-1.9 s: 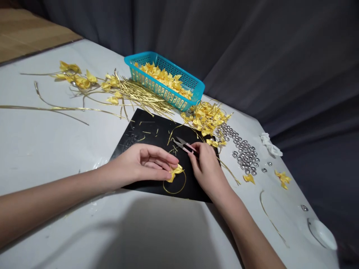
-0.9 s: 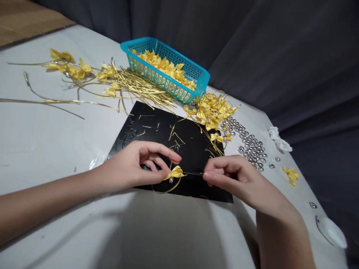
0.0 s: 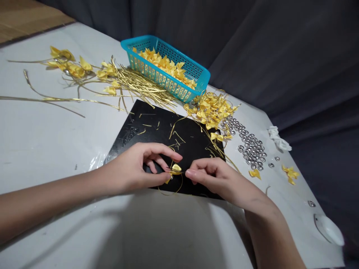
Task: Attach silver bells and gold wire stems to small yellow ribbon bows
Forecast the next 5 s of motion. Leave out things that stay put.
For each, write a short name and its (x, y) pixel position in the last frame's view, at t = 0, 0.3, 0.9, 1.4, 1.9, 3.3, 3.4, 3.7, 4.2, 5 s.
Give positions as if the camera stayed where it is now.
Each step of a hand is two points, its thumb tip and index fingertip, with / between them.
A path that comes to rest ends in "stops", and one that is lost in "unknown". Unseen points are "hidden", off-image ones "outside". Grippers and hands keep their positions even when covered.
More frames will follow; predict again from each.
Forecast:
pink thread snips: (184, 173) (190, 170) (184, 173) (182, 173) (183, 174) (199, 151) stops
yellow ribbon bow with bell and wire: (174, 171) (174, 171) (174, 172) (174, 173) (175, 173) (172, 182) (173, 178) (165, 158) (169, 157) (171, 149)
left hand: (173, 176)/(180, 163) (173, 175)/(179, 160) (174, 176)/(182, 161) (174, 176)/(180, 159) (175, 177)/(181, 160) (171, 186)/(167, 185) (171, 181)/(169, 182) (168, 167)/(170, 160) (177, 163)/(173, 164) (182, 160)/(178, 158)
right hand: (182, 174)/(194, 186) (190, 170)/(203, 184) (182, 174)/(195, 185) (181, 174)/(195, 185) (180, 173)/(196, 186) (178, 182)/(184, 187) (182, 181)/(189, 186) (182, 169)/(187, 184) (195, 158)/(201, 169) (197, 153)/(194, 154)

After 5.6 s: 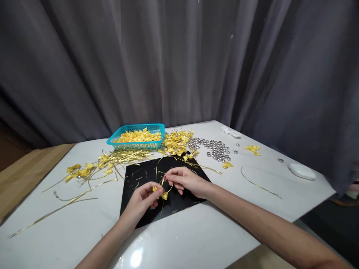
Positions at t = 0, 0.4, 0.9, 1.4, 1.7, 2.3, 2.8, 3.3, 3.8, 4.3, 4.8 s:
yellow ribbon bow with bell and wire: (161, 193) (157, 185) (159, 185) (158, 188) (158, 187) (159, 187) (174, 142) hidden hidden hidden hidden
short gold wire piece: (162, 207) (162, 207) (162, 207) (162, 207) (162, 207) (162, 207) (162, 207) (162, 207) (157, 186) (159, 192) (155, 183)
left hand: (165, 189)/(163, 191) (155, 179)/(156, 180) (155, 183)/(157, 185) (155, 179)/(156, 184) (153, 178)/(154, 183) (155, 182)/(156, 187) (146, 179)/(148, 176) (165, 198)/(162, 190) (155, 189)/(157, 194) (161, 186)/(161, 194) (154, 183)/(157, 187)
right hand: (165, 176)/(164, 181) (161, 182)/(162, 183) (167, 174)/(164, 174) (168, 173)/(162, 173) (163, 178)/(163, 181) (164, 178)/(166, 183) (172, 131)/(174, 134) (172, 170)/(171, 172) (164, 182)/(159, 180) (164, 188)/(160, 183) (165, 179)/(166, 183)

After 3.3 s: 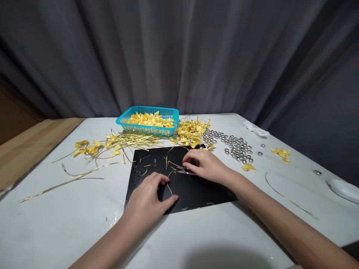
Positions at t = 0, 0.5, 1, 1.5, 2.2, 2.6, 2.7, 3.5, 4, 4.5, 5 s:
short gold wire piece: (170, 190) (167, 179) (171, 188) (167, 177) (168, 176) (167, 177) (167, 177) (158, 184) (169, 197) (169, 198) (172, 179)
left hand: (176, 194)/(172, 184) (165, 182)/(166, 187) (174, 180)/(173, 189) (166, 176)/(169, 181) (153, 166)/(157, 168) (155, 169)/(153, 160) (152, 167)/(151, 156) (150, 167)/(148, 158) (175, 185)/(169, 175) (175, 184)/(174, 182) (171, 177)/(174, 183)
right hand: (185, 163)/(184, 165) (176, 176)/(170, 172) (176, 183)/(172, 176) (179, 173)/(179, 177) (178, 181)/(182, 186) (179, 186)/(181, 190) (180, 186)/(182, 190) (175, 192)/(175, 190) (176, 188)/(166, 183) (175, 181)/(175, 185) (176, 179)/(174, 182)

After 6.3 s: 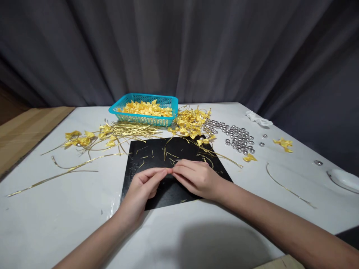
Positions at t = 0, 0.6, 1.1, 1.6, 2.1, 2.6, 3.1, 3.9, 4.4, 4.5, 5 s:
short gold wire piece: (172, 171) (170, 167) (168, 173) (161, 171) (162, 172) (161, 173) (170, 172) (175, 178) (172, 170) (173, 172) (167, 169)
left hand: (169, 170)/(172, 172) (170, 169)/(172, 169) (174, 176)/(172, 177) (169, 169)/(167, 173) (167, 172)/(167, 177) (164, 173)/(159, 173) (170, 173)/(169, 181) (178, 181)/(182, 178) (174, 176)/(175, 171) (175, 177)/(177, 178) (170, 171)/(168, 174)
right hand: (176, 173)/(172, 176) (179, 173)/(171, 171) (171, 171)/(172, 174) (168, 172)/(167, 172) (168, 170)/(170, 173) (168, 170)/(169, 174) (172, 170)/(171, 169) (177, 168)/(175, 170) (177, 167)/(174, 168) (176, 169)/(174, 172) (167, 172)/(165, 176)

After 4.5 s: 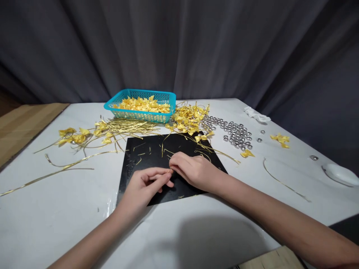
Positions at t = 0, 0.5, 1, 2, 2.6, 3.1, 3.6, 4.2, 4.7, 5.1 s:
short gold wire piece: (171, 169) (164, 166) (165, 164) (166, 166) (163, 160) (163, 165) (164, 165) (169, 166) (168, 171) (169, 168)
left hand: (173, 174)/(175, 174) (167, 167)/(166, 171) (168, 169)/(166, 172) (167, 167)/(167, 172) (160, 161)/(159, 165) (163, 164)/(161, 168) (164, 166)/(165, 161) (170, 167)/(168, 177) (170, 168)/(166, 179) (168, 170)/(171, 176)
right hand: (173, 166)/(172, 169) (164, 169)/(162, 172) (165, 166)/(168, 169) (165, 167)/(166, 169) (167, 162)/(168, 168) (167, 167)/(166, 169) (175, 163)/(173, 165) (175, 164)/(172, 166) (173, 171)/(171, 176) (175, 166)/(173, 172)

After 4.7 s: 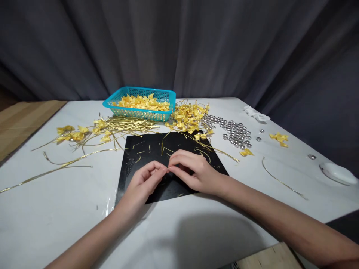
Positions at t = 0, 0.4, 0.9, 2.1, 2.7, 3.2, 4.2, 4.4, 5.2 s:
short gold wire piece: (168, 169) (169, 166) (168, 166) (161, 167) (162, 166) (164, 165) (160, 166) (162, 167) (164, 164)
left hand: (170, 166)/(165, 177) (168, 168)/(170, 174) (164, 163)/(166, 164) (167, 170)/(167, 171) (166, 166)/(165, 169) (166, 166)/(166, 169) (164, 168)/(164, 165) (162, 169)/(164, 170) (165, 164)/(165, 166)
right hand: (173, 169)/(170, 174) (174, 164)/(172, 169) (174, 169)/(169, 171) (166, 166)/(161, 169) (166, 167)/(166, 166) (164, 165)/(165, 166) stops

